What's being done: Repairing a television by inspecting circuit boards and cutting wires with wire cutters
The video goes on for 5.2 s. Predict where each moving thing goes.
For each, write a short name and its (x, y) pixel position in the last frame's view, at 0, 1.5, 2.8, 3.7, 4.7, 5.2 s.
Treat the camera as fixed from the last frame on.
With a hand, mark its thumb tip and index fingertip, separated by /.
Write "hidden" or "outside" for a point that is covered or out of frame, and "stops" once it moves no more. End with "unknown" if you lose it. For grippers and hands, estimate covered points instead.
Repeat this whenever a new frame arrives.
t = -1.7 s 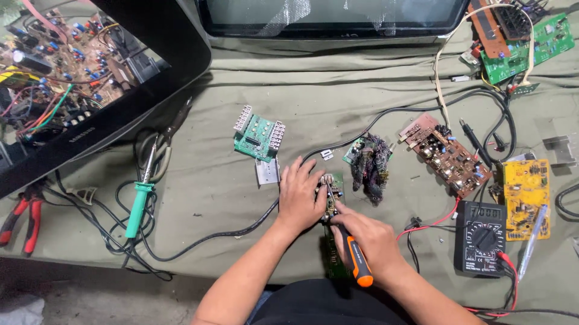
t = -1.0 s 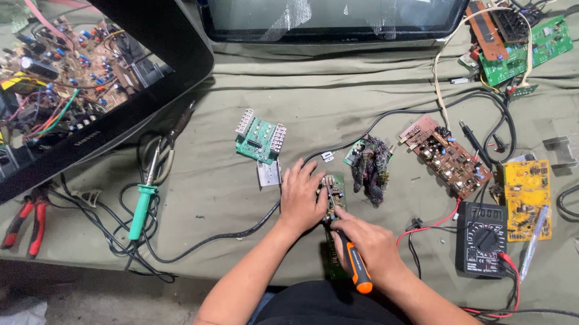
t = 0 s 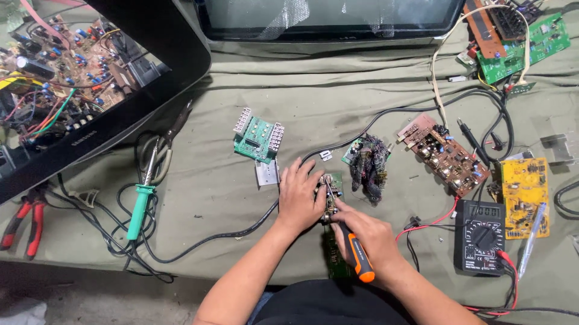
orange and black screwdriver: (354, 246) (374, 236) (358, 248) (353, 243) (346, 252) (345, 245)
right hand: (334, 225)/(333, 219) (350, 214)/(348, 214) (339, 222)/(337, 223) (332, 219)/(331, 210) (330, 228)/(326, 219) (327, 221)/(326, 215)

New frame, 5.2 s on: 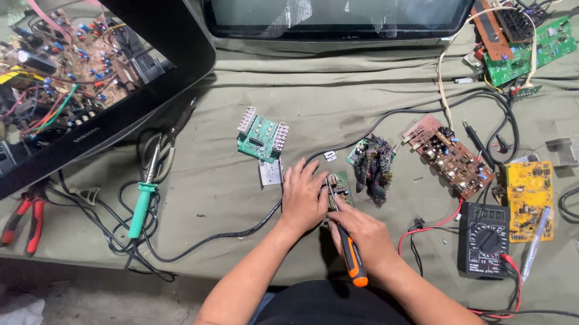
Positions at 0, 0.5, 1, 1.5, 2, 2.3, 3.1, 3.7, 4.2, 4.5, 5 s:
right hand: (331, 223)/(330, 216) (337, 226)/(333, 220) (341, 233)/(334, 226) (336, 228)/(329, 223) (335, 226)/(332, 221) (336, 226)/(332, 221) (339, 230)/(336, 227) (337, 227)/(333, 221) (336, 226)/(332, 221) (334, 224)/(332, 221) (335, 231)/(331, 226)

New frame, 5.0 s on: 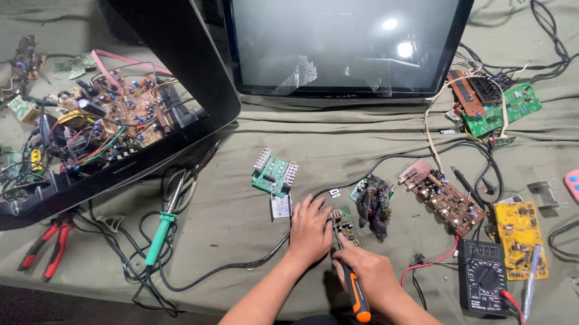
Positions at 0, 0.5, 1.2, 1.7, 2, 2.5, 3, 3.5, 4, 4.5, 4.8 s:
orange and black screwdriver: (352, 283) (359, 270) (469, 268) (407, 242) (404, 244) (395, 243) (396, 243) (396, 241) (385, 251) (379, 265) (379, 265)
long green circuit board: (348, 233) (348, 233) (348, 233) (348, 233) (348, 233) (348, 233) (348, 233) (348, 233) (361, 301) (316, 273) (275, 218)
left hand: (330, 223)/(331, 208) (332, 223)/(331, 207) (333, 221)/(334, 211) (332, 222)/(332, 221) (332, 222)/(331, 214) (331, 223)/(332, 214) (332, 223)/(331, 215) (336, 223)/(330, 211) (332, 224)/(329, 213) (284, 207)/(276, 199) (226, 194)/(217, 194)
right hand: (339, 262)/(336, 257) (342, 255)/(338, 247) (437, 241)/(429, 256) (400, 253)/(412, 251) (402, 257)/(414, 254) (397, 254)/(406, 250) (397, 254)/(409, 256) (397, 253)/(408, 252) (394, 252)/(402, 246) (362, 217)/(373, 186) (370, 215)/(385, 200)

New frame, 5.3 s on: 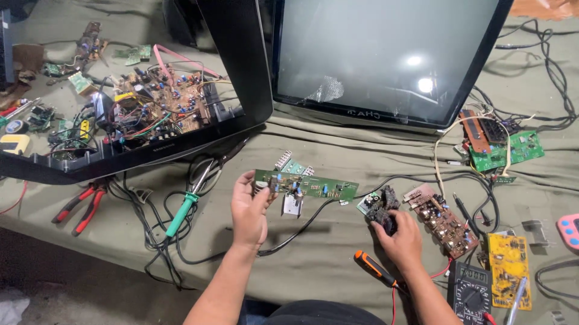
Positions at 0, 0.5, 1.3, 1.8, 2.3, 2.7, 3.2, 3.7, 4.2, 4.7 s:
long green circuit board: (305, 186) (326, 230) (348, 244) (350, 247) (345, 248) (232, 199) (167, 203) (42, 240) (46, 223) (80, 200)
dark crumpled rag: (385, 210) (388, 219) (362, 255) (367, 256) (395, 251) (430, 255) (423, 245) (422, 245) (422, 248) (423, 251)
left hand: (266, 190)/(255, 173) (314, 240)/(320, 219) (346, 262)/(343, 245) (351, 264)/(348, 249) (340, 255)/(339, 241) (224, 218)/(218, 207) (166, 214)/(160, 206) (32, 277)/(41, 278) (32, 258)/(43, 258) (93, 213)/(81, 210)
right hand: (374, 224)/(389, 213) (375, 219)/(384, 214) (361, 251)/(357, 242) (363, 251)/(361, 240) (393, 246)/(393, 237) (422, 252)/(430, 244) (417, 243)/(424, 233) (415, 242)/(424, 234) (413, 246)/(423, 236) (414, 250)/(423, 239)

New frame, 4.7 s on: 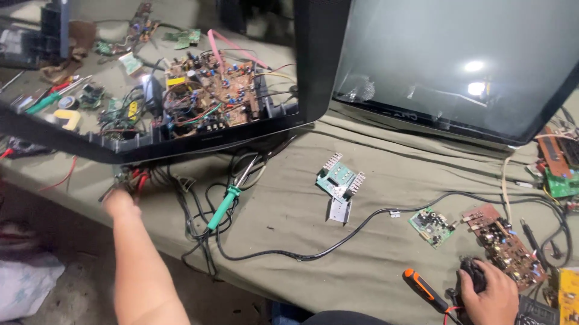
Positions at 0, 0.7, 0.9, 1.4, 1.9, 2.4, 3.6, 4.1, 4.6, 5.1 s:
long green circuit board: (122, 179) (122, 176) (125, 178) (122, 172) (124, 209) (210, 196) (220, 177) stops
dark crumpled rag: (473, 274) (467, 270) (467, 268) (469, 270) (467, 268) (468, 269) (541, 105) (552, 101) (566, 96) (575, 108)
CRT television screen: (457, 65) (457, 65) (457, 65) (457, 65) (457, 65) (457, 65) (485, 19) (475, 20) (480, 28) (497, 16)
left hand: (133, 192)/(122, 189) (124, 181)/(120, 186) (118, 191)/(120, 187) (132, 173)/(130, 174) (126, 245)/(125, 235) (191, 229)/(191, 217) (364, 65)/(332, 57) (348, 47)/(325, 59) (365, 68)/(331, 70) (381, 107)/(346, 91)
right hand: (463, 272)/(474, 261) (457, 267)/(468, 258) (458, 267)/(468, 258) (459, 268)/(470, 259) (458, 266)/(468, 257) (459, 268)/(469, 258) (531, 102)/(565, 95) (533, 84)/(540, 98) (548, 81)/(550, 93) outside/(564, 77)

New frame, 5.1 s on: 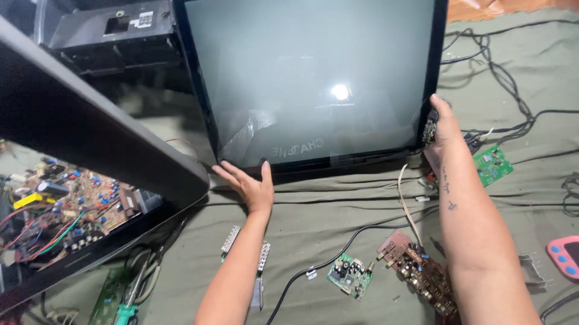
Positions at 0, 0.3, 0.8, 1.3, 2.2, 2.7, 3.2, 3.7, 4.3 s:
dark crumpled rag: (431, 126) (438, 117) (433, 124) hidden hidden hidden hidden hidden (432, 143)
CRT television screen: (312, 77) (314, 76) (313, 73) (313, 75) (319, 81) (317, 85) (322, 84) (327, 87) (341, 94)
left hand: (267, 166)/(223, 162) (272, 171)/(226, 162) (258, 168)/(216, 166) (256, 167)/(214, 164) (267, 169)/(215, 163) (269, 168)/(214, 164) (264, 167)/(214, 162) (256, 165)/(213, 163) (229, 160)/(224, 159)
right hand: (429, 94)/(414, 99) (435, 90)/(420, 92) (422, 103)/(414, 105) (414, 106)/(406, 108) (449, 174)/(442, 172) (459, 182)/(453, 180) (435, 126)/(434, 128) (436, 131)/(438, 132) (425, 128)/(450, 117)

